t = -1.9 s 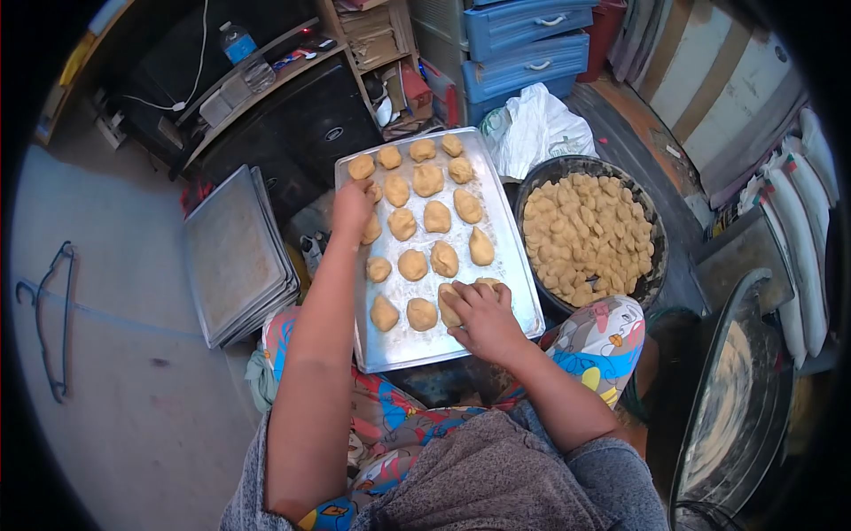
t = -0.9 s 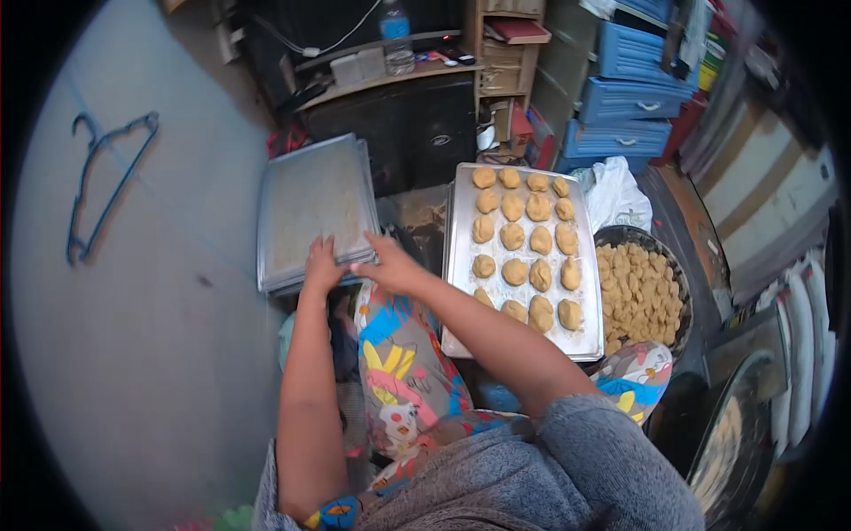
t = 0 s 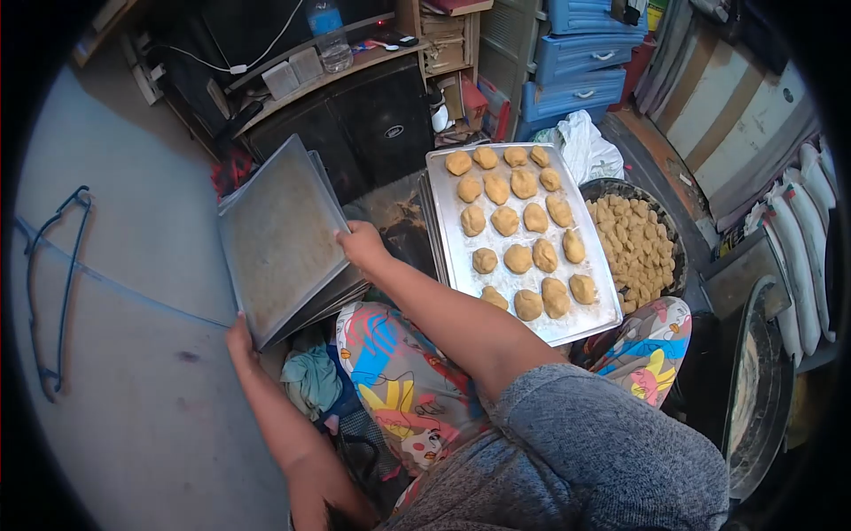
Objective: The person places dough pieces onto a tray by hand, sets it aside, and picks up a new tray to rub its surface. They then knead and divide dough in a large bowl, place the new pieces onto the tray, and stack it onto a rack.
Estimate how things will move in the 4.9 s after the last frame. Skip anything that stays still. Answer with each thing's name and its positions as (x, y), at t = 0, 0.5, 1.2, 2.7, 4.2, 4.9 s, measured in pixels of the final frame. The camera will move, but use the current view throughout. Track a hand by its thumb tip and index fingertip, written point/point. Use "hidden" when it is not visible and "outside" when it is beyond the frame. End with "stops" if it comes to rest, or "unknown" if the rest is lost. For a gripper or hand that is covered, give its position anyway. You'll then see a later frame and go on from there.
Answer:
metal baking tray: (282, 239) (477, 196) (524, 242) (513, 229) stops
left hand: (239, 311)/(245, 315) (393, 295)/(384, 294) (459, 307)/(442, 298) (439, 248)/(435, 242) (449, 242)/(445, 238) (446, 239)/(446, 235)
right hand: (335, 235)/(341, 235) (594, 238)/(588, 226) (614, 286)/(622, 257) unknown

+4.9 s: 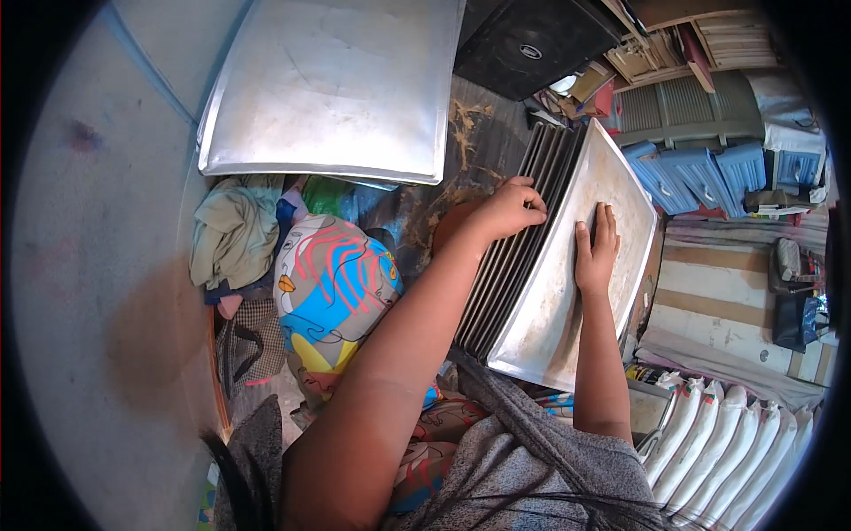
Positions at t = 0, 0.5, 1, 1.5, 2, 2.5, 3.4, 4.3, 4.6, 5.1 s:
left hand: (545, 221)/(542, 213) (549, 219)/(542, 216) (510, 205)/(506, 196) (511, 217)/(507, 214) (514, 213)/(514, 198) (529, 214)/(516, 200) (542, 222)/(539, 211) (550, 218)/(554, 210) (570, 221)/(562, 214) (537, 219)/(531, 200)

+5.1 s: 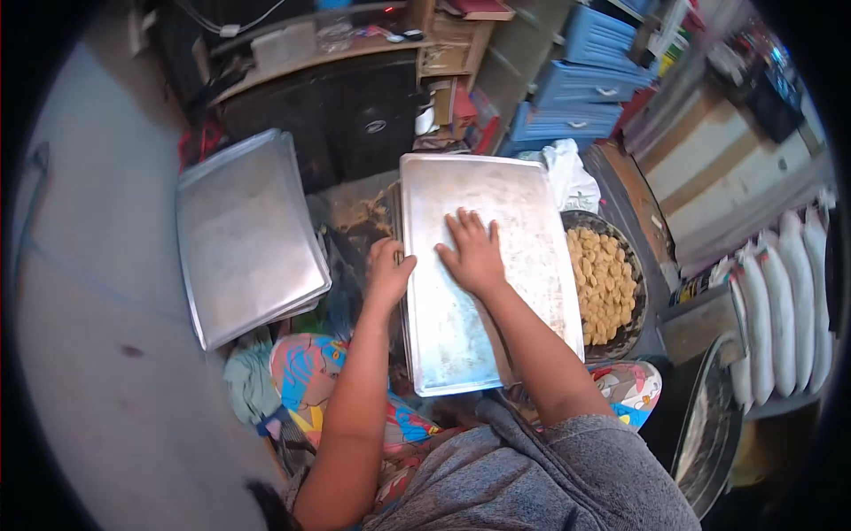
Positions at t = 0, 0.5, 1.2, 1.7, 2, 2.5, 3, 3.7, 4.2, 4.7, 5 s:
bunch of dough pieces: hidden hidden hidden hidden hidden (558, 304) (555, 309) (557, 306) (558, 315) (586, 283) (642, 237)
left hand: (413, 260)/(403, 250) (402, 256)/(399, 249) (623, 242)/(607, 227) (559, 257)/(549, 243) (561, 274)/(544, 260) (563, 274)/(540, 259) (555, 273)/(531, 269) (572, 278)/(545, 288) (580, 309)/(554, 291) (596, 270)/(579, 263) (659, 224)/(636, 212)
right hand: (440, 248)/(452, 217) (461, 260)/(463, 226) (618, 261)/(625, 251) (557, 313)/(550, 311) (586, 277)/(599, 270) (559, 308)/(565, 300) (582, 305)/(572, 323) (580, 299)/(559, 311) (573, 305)/(551, 314) (604, 272)/(587, 273) (654, 225)/(633, 225)

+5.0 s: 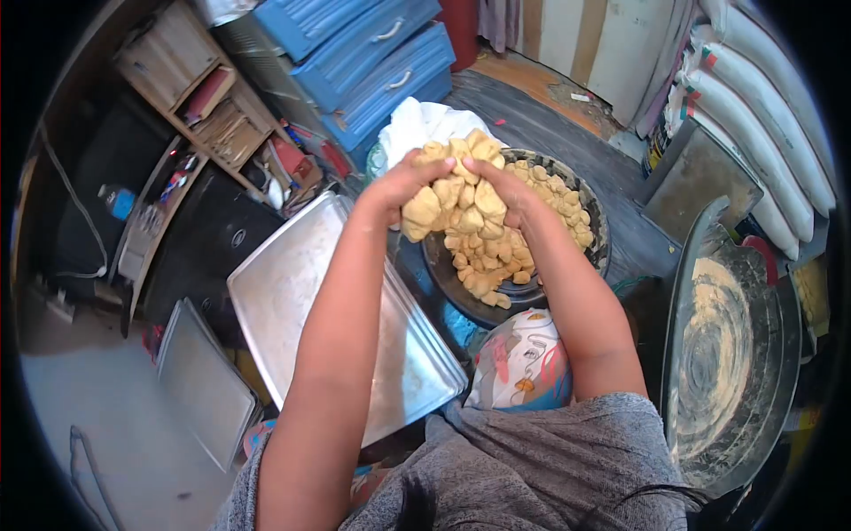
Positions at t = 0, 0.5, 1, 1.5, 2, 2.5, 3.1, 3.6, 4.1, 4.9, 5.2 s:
bunch of dough pieces: (452, 192) (325, 330) (323, 340) stops
dough piece: hidden hidden (252, 320) (245, 291) (245, 287) (245, 283) (242, 287) (250, 282) stops
dough piece: hidden hidden hidden (264, 262) (290, 252) stops
dough piece: hidden hidden (282, 351) (282, 351) (282, 351) (282, 351) (282, 351) (282, 351) (280, 351) (258, 304) (261, 309)
dough piece: hidden hidden hidden hidden hidden hidden hidden hidden (284, 286) (304, 276) (304, 276)
dough piece: hidden hidden hidden hidden hidden hidden hidden hidden hidden (331, 290) (327, 261)
left hand: (456, 161)/(441, 159) (313, 335)/(287, 324) (245, 314)/(249, 309) (246, 294)/(242, 285) (263, 277)/(255, 261) (287, 263)/(281, 244) (252, 271)/(237, 262) (271, 274)/(261, 267) (285, 358)/(279, 345) (285, 305)/(282, 290) (308, 284)/(307, 270)
right hand: (464, 162)/(451, 176) (314, 317)/(350, 277) (291, 320)/(271, 287) (256, 274)/(254, 267) (276, 256)/(272, 237) (294, 232)/(301, 223) (309, 238)/(304, 218) (291, 252)/(294, 232) (276, 288)/(278, 276) (334, 304)/(330, 274) (324, 273)/(329, 247)

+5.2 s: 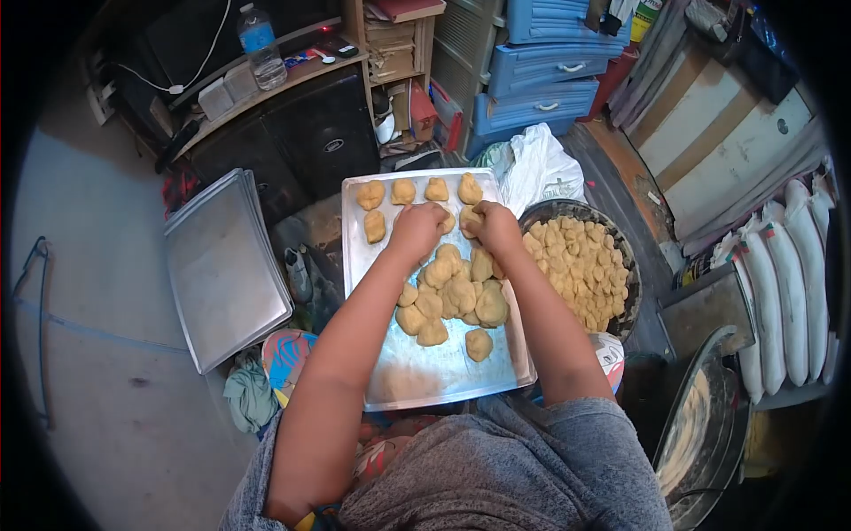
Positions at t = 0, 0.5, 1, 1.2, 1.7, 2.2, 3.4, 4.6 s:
bunch of dough pieces: (449, 295) (447, 329) (446, 338) stops
dough piece: hidden (426, 312) (373, 267) stops
dough piece: hidden hidden (422, 264) (441, 264) stops
dough piece: hidden hidden hidden hidden (483, 289) (475, 260) stops
left hand: (444, 231)/(446, 219) (433, 319)/(432, 297) (376, 279)/(367, 256) (380, 277)/(372, 257) (419, 282)/(420, 268) (442, 271)/(436, 264) (404, 335)/(393, 309) (403, 402)/(388, 375)
right hand: (464, 230)/(476, 211) (463, 317)/(462, 294) (422, 259)/(430, 244) (436, 298)/(439, 282) (480, 308)/(485, 282) (469, 270)/(484, 251) (465, 324)/(471, 297) (461, 383)/(469, 333)

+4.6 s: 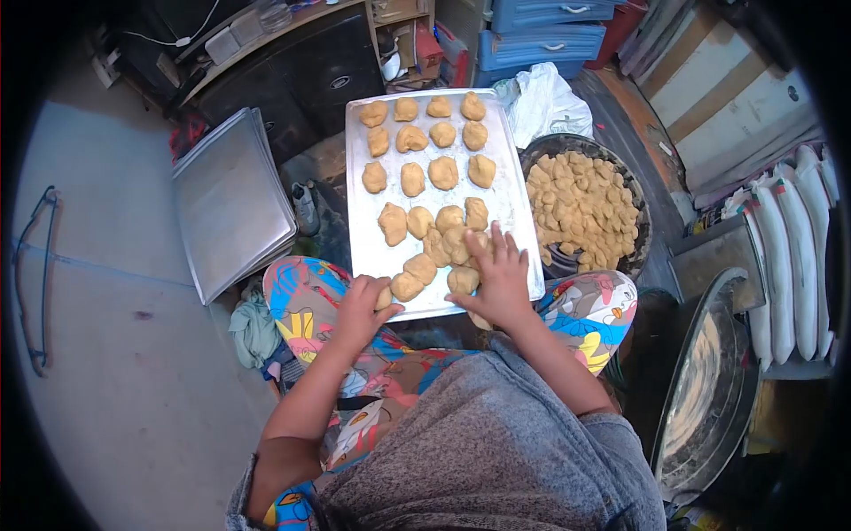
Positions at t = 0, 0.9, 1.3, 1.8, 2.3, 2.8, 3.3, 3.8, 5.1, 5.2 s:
small clump of dough pieces: (479, 272) (505, 247) (541, 246) (505, 268) (561, 268) hidden hidden hidden hidden hidden
left hand: (402, 312)/(387, 281) (481, 327)/(482, 320) (481, 325)/(481, 317) (485, 298)/(486, 289) (415, 292)/(398, 265) (573, 271)/(567, 213) (419, 289)/(406, 265) (413, 278)/(400, 251) (389, 234)/(387, 212) (397, 232)/(394, 208)
right hand: (463, 290)/(470, 232) (503, 266)/(505, 235) (540, 247)/(548, 232) (498, 283)/(514, 264) (567, 261)/(557, 245) (669, 228)/(662, 222) (434, 277)/(436, 247) (494, 264)/(495, 235) (453, 234)/(449, 216) (451, 230)/(446, 214)

